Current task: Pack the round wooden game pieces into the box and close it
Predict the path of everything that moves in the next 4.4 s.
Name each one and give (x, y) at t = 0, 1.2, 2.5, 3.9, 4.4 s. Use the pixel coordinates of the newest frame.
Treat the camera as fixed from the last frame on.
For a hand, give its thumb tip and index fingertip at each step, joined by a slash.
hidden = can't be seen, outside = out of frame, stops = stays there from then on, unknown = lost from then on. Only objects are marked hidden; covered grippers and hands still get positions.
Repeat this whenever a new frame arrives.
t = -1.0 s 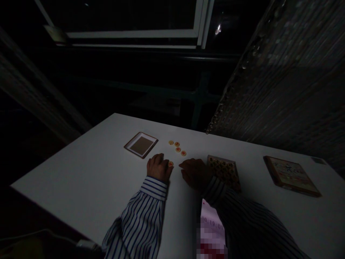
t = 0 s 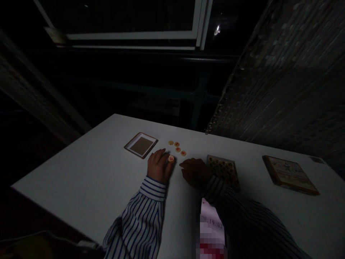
round wooden game piece with red character: (171, 158) (184, 161) (204, 164) hidden (217, 165)
left hand: (171, 162)/(170, 155) (185, 165)/(183, 156) (205, 167)/(204, 161) (214, 174)/(214, 167) (215, 174)/(215, 167)
right hand: (183, 170)/(180, 167) (202, 165)/(198, 160) (228, 161)/(222, 156) (221, 172)/(216, 171) (222, 174)/(218, 170)

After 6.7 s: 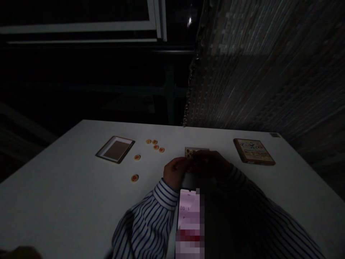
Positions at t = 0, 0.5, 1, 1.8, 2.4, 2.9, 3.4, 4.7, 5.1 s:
right hand: (194, 163)/(191, 159) (193, 162)/(191, 162) (192, 164)/(190, 165) (192, 162)/(189, 162) (192, 162)/(190, 164) (190, 165)/(189, 163) (191, 164)/(190, 162) (209, 154)/(207, 149) (208, 155)/(207, 151)

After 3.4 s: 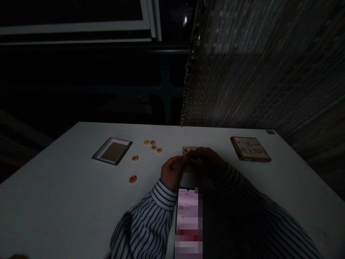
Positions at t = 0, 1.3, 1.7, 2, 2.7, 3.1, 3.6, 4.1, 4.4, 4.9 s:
left hand: (186, 161)/(184, 158) (182, 163)/(182, 161) (181, 163)/(182, 160) (181, 164)/(182, 160) (182, 164)/(183, 161) (184, 166)/(186, 162) stops
right hand: (188, 163)/(188, 161) (206, 153)/(205, 148) (205, 154)/(205, 150) (206, 156)/(205, 152) (206, 157)/(204, 153) (205, 157)/(204, 154) (207, 157)/(204, 153) (208, 158)/(205, 154) stops

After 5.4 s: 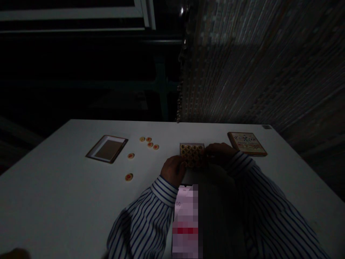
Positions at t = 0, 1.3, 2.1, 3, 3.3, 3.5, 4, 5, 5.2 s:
left hand: (184, 164)/(185, 159) (184, 163)/(185, 160) (184, 164)/(185, 160) (180, 161)/(182, 157) (171, 159)/(172, 155) (159, 161)/(159, 155) (129, 168)/(127, 161) (134, 177)/(129, 169) (135, 178)/(130, 171)
right hand: (208, 159)/(205, 156) (204, 153)/(201, 149) (205, 153)/(202, 150) (209, 140)/(204, 136) (212, 135)/(206, 130) (212, 134)/(206, 128) (195, 138)/(189, 134) (148, 158)/(144, 155) (143, 168)/(139, 164)

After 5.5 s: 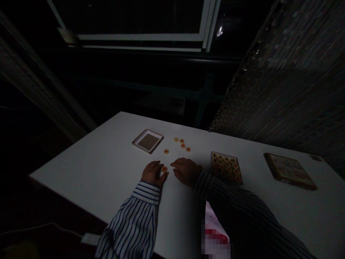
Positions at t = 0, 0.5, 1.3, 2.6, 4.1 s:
round wooden game piece with red character: (164, 169) (164, 170) (166, 165) (199, 163) (219, 162)
left hand: (166, 173)/(164, 166) (166, 172)/(164, 167) (169, 168)/(166, 162) (198, 166)/(196, 159) (212, 164)/(213, 161)
right hand: (175, 170)/(170, 166) (174, 172)/(170, 169) (176, 171)/(171, 167) (209, 164)/(202, 161) (217, 162)/(214, 162)

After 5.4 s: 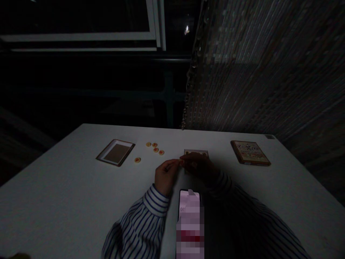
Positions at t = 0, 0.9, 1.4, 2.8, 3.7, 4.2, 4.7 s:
round wooden game piece with red character: (182, 162) (182, 162) (182, 160) (203, 147) (200, 153) hidden hidden
left hand: (179, 162)/(179, 161) (181, 163)/(180, 162) (181, 164)/(180, 160) (187, 174)/(187, 168) (186, 174)/(187, 170) stops
right hand: (183, 164)/(179, 160) (183, 164)/(181, 159) (183, 162)/(181, 159) (204, 150)/(202, 144) (200, 156)/(200, 153) stops

